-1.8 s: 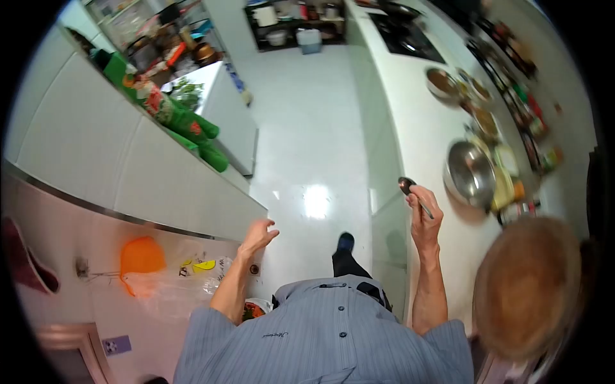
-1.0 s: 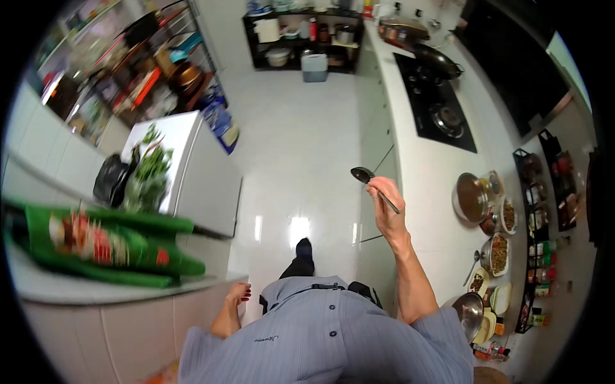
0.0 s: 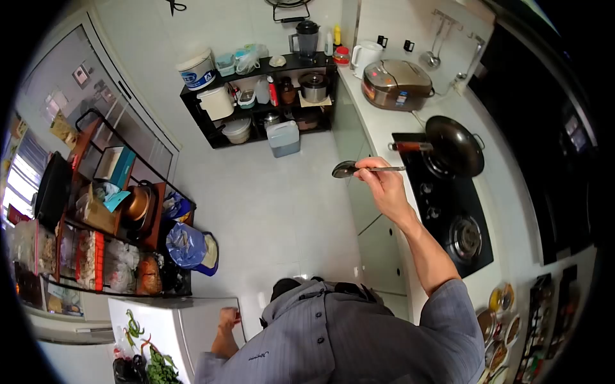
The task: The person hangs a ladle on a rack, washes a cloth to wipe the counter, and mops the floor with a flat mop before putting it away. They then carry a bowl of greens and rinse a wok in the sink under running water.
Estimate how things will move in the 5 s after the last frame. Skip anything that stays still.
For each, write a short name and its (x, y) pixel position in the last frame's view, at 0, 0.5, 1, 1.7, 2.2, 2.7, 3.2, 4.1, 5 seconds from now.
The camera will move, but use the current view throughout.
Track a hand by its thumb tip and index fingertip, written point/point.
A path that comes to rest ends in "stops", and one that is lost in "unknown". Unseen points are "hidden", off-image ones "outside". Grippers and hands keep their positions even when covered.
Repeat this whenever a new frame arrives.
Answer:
steel ladle: (363, 170) (360, 59) (421, 27) (449, 50) (443, 57) (430, 53) hidden hidden hidden
left hand: (236, 308)/(239, 310) (242, 202)/(243, 205) (306, 92)/(307, 94) (356, 73)/(357, 75) (356, 74)/(357, 77) (348, 83)/(349, 86) (317, 110)/(320, 114) (296, 246)/(303, 251) outside
right hand: (364, 171)/(362, 168) (361, 61)/(364, 64) (427, 29)/(429, 31) (452, 48)/(455, 52) (451, 54)/(457, 59) (438, 79)/(444, 81) (375, 131)/(386, 135) (241, 290)/(243, 297) (245, 373)/(245, 370)

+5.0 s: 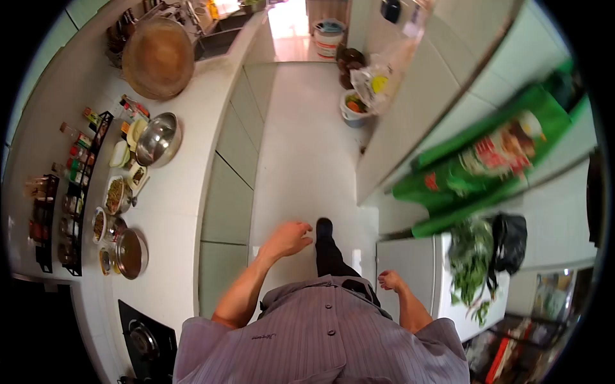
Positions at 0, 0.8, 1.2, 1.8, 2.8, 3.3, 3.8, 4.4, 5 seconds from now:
white dishcloth: hidden hidden hidden (213, 27) (213, 45) (217, 27) (222, 43) (219, 44) (214, 52)
left hand: (310, 240)/(310, 231) (266, 108)/(264, 108) (273, 61)/(272, 61) (242, 37)/(238, 39) (213, 52)/(214, 55) (220, 34)/(218, 38) (219, 46)/(219, 55) (216, 56)/(217, 58) (219, 54)/(221, 62)
right hand: (378, 278)/(378, 278) (339, 120)/(341, 122) (337, 104)/(338, 106) (304, 46)/(305, 48) (242, 14)/(240, 15) (215, 39)/(216, 40) (220, 57)/(220, 60) (216, 54)/(218, 57) (222, 58)/(220, 60)

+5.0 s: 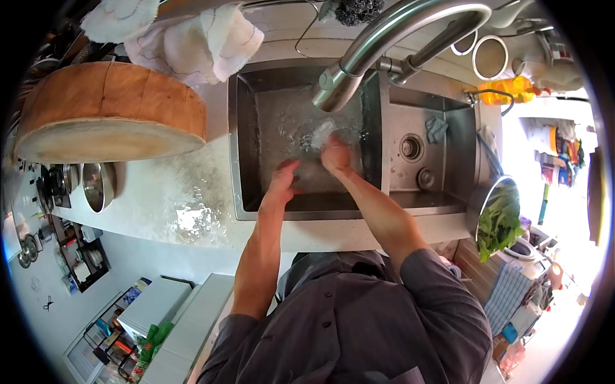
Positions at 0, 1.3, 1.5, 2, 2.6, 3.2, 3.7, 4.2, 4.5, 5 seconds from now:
white dishcloth: (323, 134) (353, 185) (344, 195) (349, 204) (360, 185) (366, 213) (355, 217) (345, 228) (402, 225) (425, 234)
left hand: (299, 161)/(294, 159) (347, 169)/(327, 155) (365, 189)/(360, 175) (358, 198)/(363, 196) (278, 225)/(250, 207) (308, 221)/(289, 192) (150, 217)/(135, 218) (308, 234)/(295, 199) (277, 252)/(246, 225) (373, 170)/(353, 140)
right hand: (325, 147)/(326, 140) (352, 148)/(336, 150) (345, 163)/(336, 157) (327, 162)/(330, 164) (354, 156)/(353, 150) (364, 177)/(363, 172) (361, 186)/(361, 182) (355, 196)/(356, 190) (414, 198)/(410, 195) (432, 210)/(428, 206)

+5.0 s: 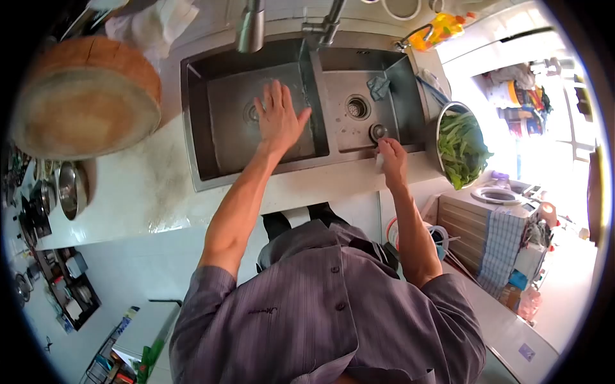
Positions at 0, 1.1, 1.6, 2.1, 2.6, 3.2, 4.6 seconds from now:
white dishcloth: (380, 161) (400, 168) (398, 165) (397, 162) (309, 124) (251, 152) (254, 157)
grey scouring cloth: (379, 87) (379, 87) (379, 87) (379, 87) (379, 87) (344, 77) (260, 113)
left hand: (310, 111)/(285, 88) (340, 81)/(332, 76) (273, 108)/(278, 111) (349, 118)/(345, 109) (309, 111)/(308, 109) (247, 133)/(252, 139) (251, 145)/(254, 148)
right hand: (383, 142)/(379, 142) (403, 152)/(399, 150) (402, 149)/(399, 147) (402, 146)/(399, 145) (351, 91)/(355, 86) (353, 72)/(352, 72) (266, 113)/(274, 101)

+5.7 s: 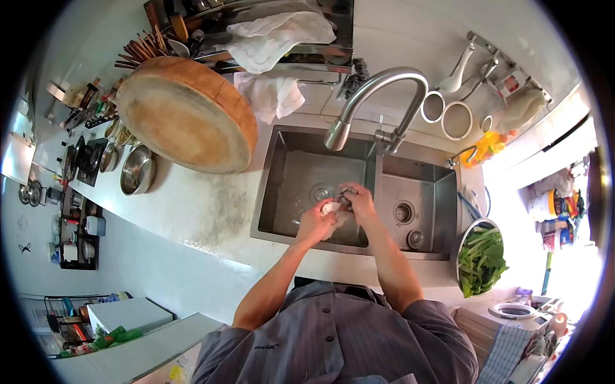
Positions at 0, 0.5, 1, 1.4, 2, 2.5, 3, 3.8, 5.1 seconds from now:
white dishcloth: (332, 211) (315, 224) (312, 229) (308, 230) (299, 226) (296, 225) (296, 224) (297, 225) (304, 223)
grey scouring cloth: (346, 199) (365, 158) (316, 180) outside (355, 48) stops
round metal drain cover: (321, 193) (321, 193) (321, 193) (321, 193) (321, 193) (320, 194) (319, 195) (336, 188) (409, 143)
left hand: (333, 215)/(332, 205) (316, 216)/(317, 213) (314, 220)/(315, 218) (310, 223)/(310, 220) (298, 216)/(299, 214) (295, 217)/(297, 215) (294, 216)/(297, 216) (298, 218)/(300, 217) (303, 212)/(305, 212)
right hand: (344, 191)/(341, 186) (345, 154)/(337, 163) (317, 170)/(312, 165) (354, 2)/(355, 8) (346, 146)/(346, 134) (325, 194)/(325, 189) (320, 195)/(319, 194) (344, 181)/(336, 180) (393, 159)/(396, 157)

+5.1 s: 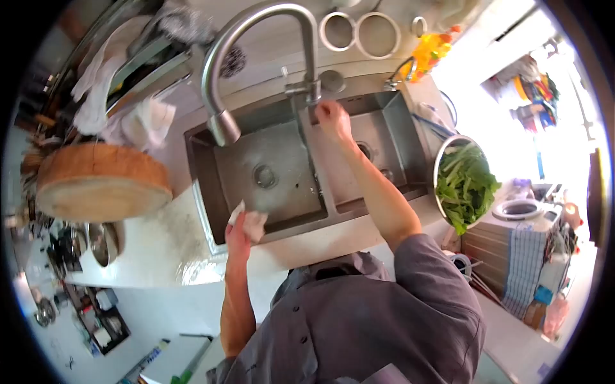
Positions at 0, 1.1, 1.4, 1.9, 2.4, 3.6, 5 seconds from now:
white dishcloth: (251, 223) (220, 226) (204, 241) (99, 208) (113, 149) (170, 105) (124, 187)
white cloth with blue trim: (431, 119) (431, 119) (431, 119) (431, 119) (431, 119) (437, 120) (263, 224)
left hand: (243, 213)/(247, 210) (218, 214)/(212, 200) (183, 204)/(180, 191) (94, 182)/(97, 171) (133, 137)/(127, 117) (142, 124)/(138, 96) (223, 246)/(242, 231)
right hand: (315, 111)/(319, 105) (266, 168)/(265, 156) (247, 178)/(241, 161) (166, 115)/(160, 103) (161, 121)/(141, 105) (412, 132)/(412, 129) (254, 257)/(248, 240)

